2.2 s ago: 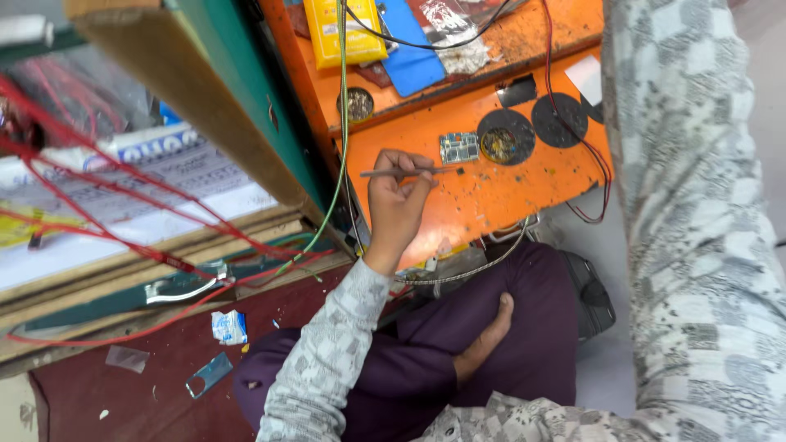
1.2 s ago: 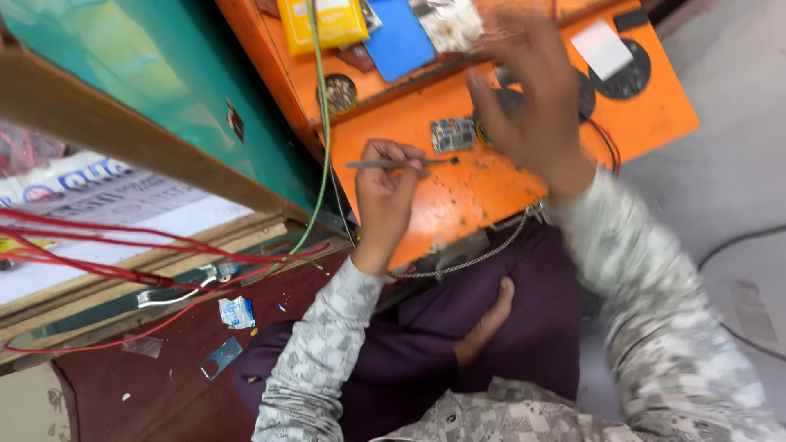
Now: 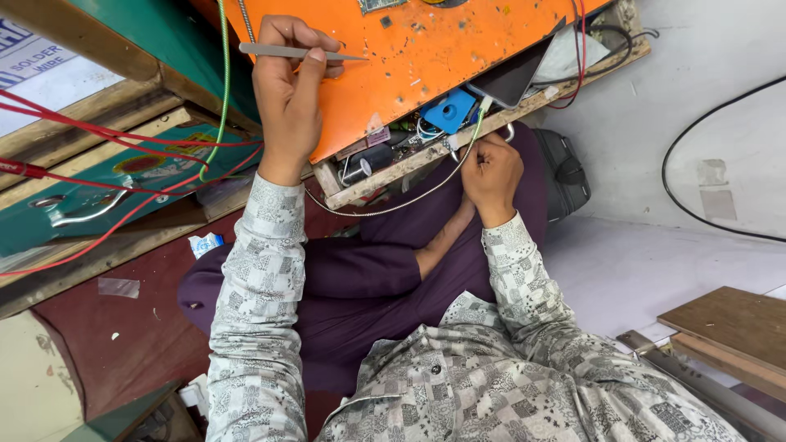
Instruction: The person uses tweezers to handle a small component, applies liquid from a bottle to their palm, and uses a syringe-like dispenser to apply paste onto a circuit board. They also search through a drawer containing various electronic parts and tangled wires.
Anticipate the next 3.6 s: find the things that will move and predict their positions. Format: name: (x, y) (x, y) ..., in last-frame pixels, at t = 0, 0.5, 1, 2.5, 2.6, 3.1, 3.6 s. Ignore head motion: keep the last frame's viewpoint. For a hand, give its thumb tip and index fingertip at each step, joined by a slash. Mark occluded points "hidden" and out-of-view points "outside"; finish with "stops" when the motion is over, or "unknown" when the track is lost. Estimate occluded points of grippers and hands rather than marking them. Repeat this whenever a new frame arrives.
metal tweezers: (302, 53) (300, 57) (301, 59) (319, 58) (319, 59) (321, 38) hidden
wooden drawer with metal handle: (473, 126) (470, 137) (470, 137) (474, 121) (469, 107) (449, 99) (449, 99)
black smartphone: (516, 74) (516, 74) (492, 83) hidden hidden hidden hidden
blue and pink toothbrush: hidden hidden hidden (500, 148) (494, 135) (462, 47) (462, 53)
left hand: (317, 49)/(312, 42) (316, 51)/(314, 46) (318, 53)/(317, 50) (338, 55)/(317, 52) (341, 52)/(321, 52) (327, 48)/(314, 50) (337, 37)/outside
right hand: (471, 141)/(466, 150) (516, 126)/(512, 120) (489, 111)/(486, 108) (465, 136)/(480, 137) (459, 124)/(477, 125) (426, 44)/(442, 42) (389, 30)/(397, 21)

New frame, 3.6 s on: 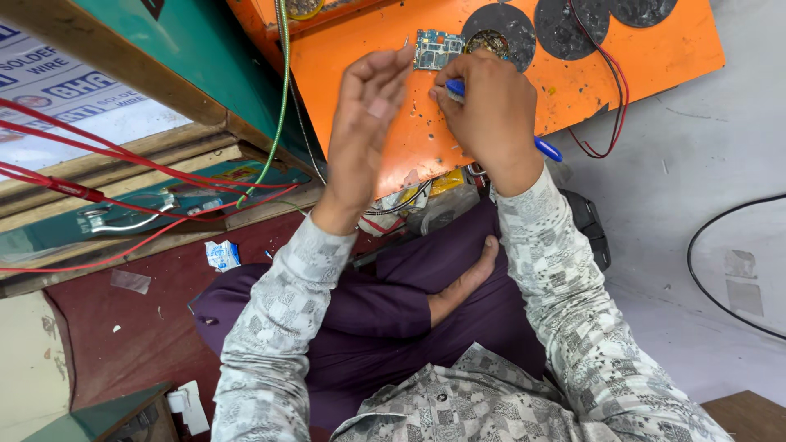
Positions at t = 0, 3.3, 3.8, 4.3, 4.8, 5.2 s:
small black chip: hidden (396, 122) (407, 124) (416, 130) stops
blue and pink toothbrush: (504, 120) outside (567, 126) (572, 151) (482, 201) (489, 205)
clear spray bottle: hidden outside (535, 93) (542, 107) (450, 232) (455, 221)
left hand: (387, 102)/(392, 55) (344, 72)/(409, 43) (345, 67)/(428, 32) (357, 64)/(447, 39) (341, 66)/(441, 31) (346, 65)/(443, 34)
right hand: (435, 91)/(444, 83) outside (511, 105)/(580, 26) (520, 113)/(683, 23) (432, 211)/(443, 131) (437, 206)/(463, 124)

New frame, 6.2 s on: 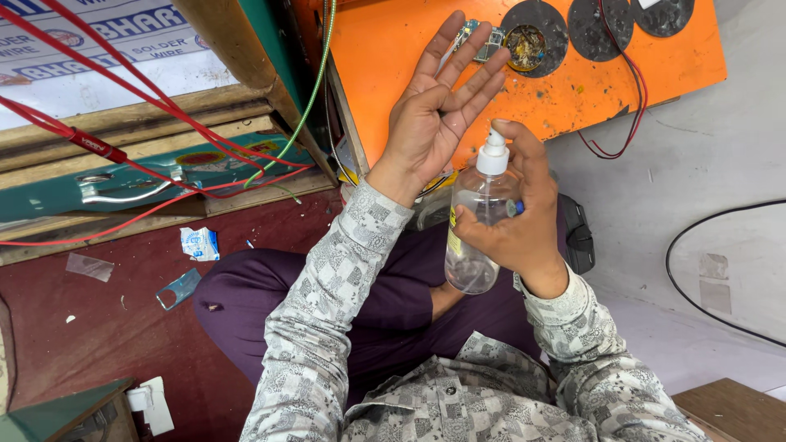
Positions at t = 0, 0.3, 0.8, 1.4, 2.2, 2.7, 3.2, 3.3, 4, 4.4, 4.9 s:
blue and pink toothbrush: (517, 207) (512, 206) (513, 203) (505, 204) (508, 186) (510, 188) (711, 188) (709, 185) (694, 165) (686, 155) (501, 117)
clear spray bottle: (480, 222) (479, 220) (478, 223) (474, 218) (482, 205) (484, 203) (624, 175) (670, 142) (672, 70) (673, 28) (673, 28)
left hand: (459, 105)/(459, 24) (442, 103)/(474, 25) (432, 45)/(476, 43) (402, 47)/(450, 87) (384, 49)/(484, 39) (384, 48)/(482, 41) (451, 88)/(476, 33) (455, 97)/(469, 29) (407, 65)/(469, 47) (391, 54)/(473, 38) (381, 53)/(473, 34)
right hand: (458, 206)/(500, 125) (457, 207)/(495, 124) (456, 208)/(489, 129) (452, 205)/(487, 129) (455, 184)/(492, 110) (458, 185)/(499, 115) (625, 150)/(709, 108) (705, 96)/outside unknown

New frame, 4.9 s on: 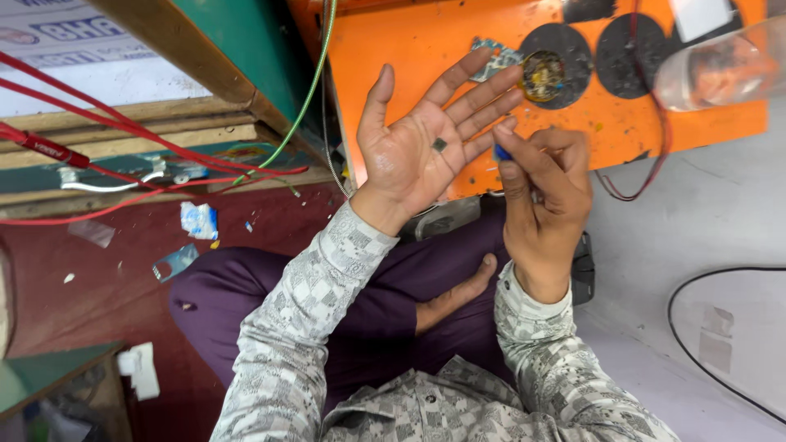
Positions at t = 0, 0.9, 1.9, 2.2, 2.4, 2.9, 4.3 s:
blue and pink toothbrush: (505, 151) (486, 155) (535, 155) (536, 158) (539, 157) (548, 150) (535, 163)
left hand: (382, 65)/(486, 54) (368, 64)/(503, 48) (402, 68)/(528, 89) (411, 67)/(538, 110) stops
right hand: (506, 165)/(512, 141) (458, 166)/(473, 157) (475, 184)/(480, 167) (474, 187)/(479, 175) (478, 191)/(484, 179) (477, 186)/(480, 173) (477, 184)/(486, 172)

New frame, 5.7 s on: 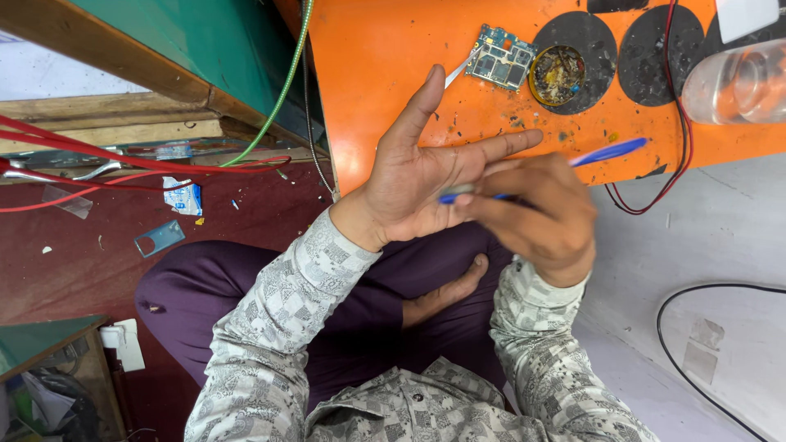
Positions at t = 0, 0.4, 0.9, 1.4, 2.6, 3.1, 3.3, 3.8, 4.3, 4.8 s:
blue and pink toothbrush: (543, 176) (535, 180) (554, 176) (561, 175) (573, 175) (576, 195) (552, 188) (563, 169) (566, 169) (546, 174)
left hand: (423, 73)/(546, 147) (422, 82)/(537, 135) (419, 72)/(539, 124) (420, 75)/(535, 124) (400, 66)/(530, 106) (387, 61)/(531, 86) (386, 61)/(526, 88) (404, 76)/(531, 117) (409, 77)/(524, 122) (406, 72)/(544, 124)
right hand: (469, 213)/(472, 200) (465, 218)/(465, 206) (469, 207)/(474, 191) (470, 209)/(474, 194) (486, 198)/(511, 189) (509, 177)/(569, 157) (484, 214)/(545, 172) (465, 205)/(494, 188) (466, 201)/(489, 185) (458, 213)/(475, 195)

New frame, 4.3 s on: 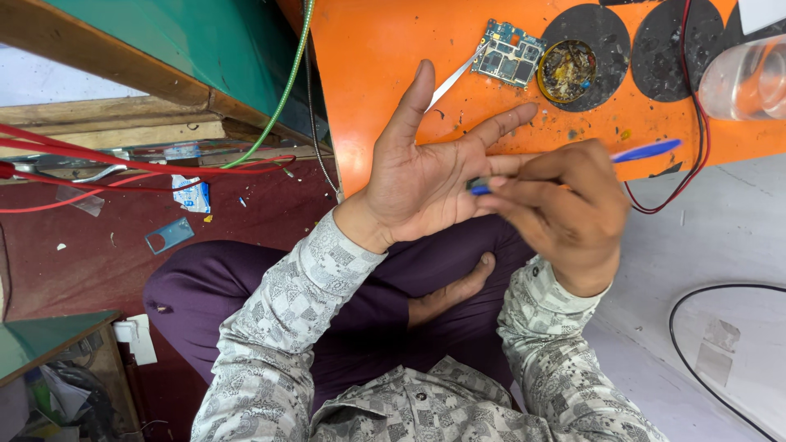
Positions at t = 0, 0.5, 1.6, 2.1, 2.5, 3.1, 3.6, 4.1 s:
blue and pink toothbrush: (575, 169) (554, 175) (559, 176) (571, 174) (559, 173) (559, 175) (571, 172) (558, 170)
left hand: (412, 76)/(532, 121) (409, 71)/(552, 123) (416, 75)/(541, 125) (415, 73)/(543, 120) (412, 78)/(534, 123) stops
right hand: (471, 203)/(494, 186) (463, 214)/(480, 197) (460, 208)/(472, 193) stops

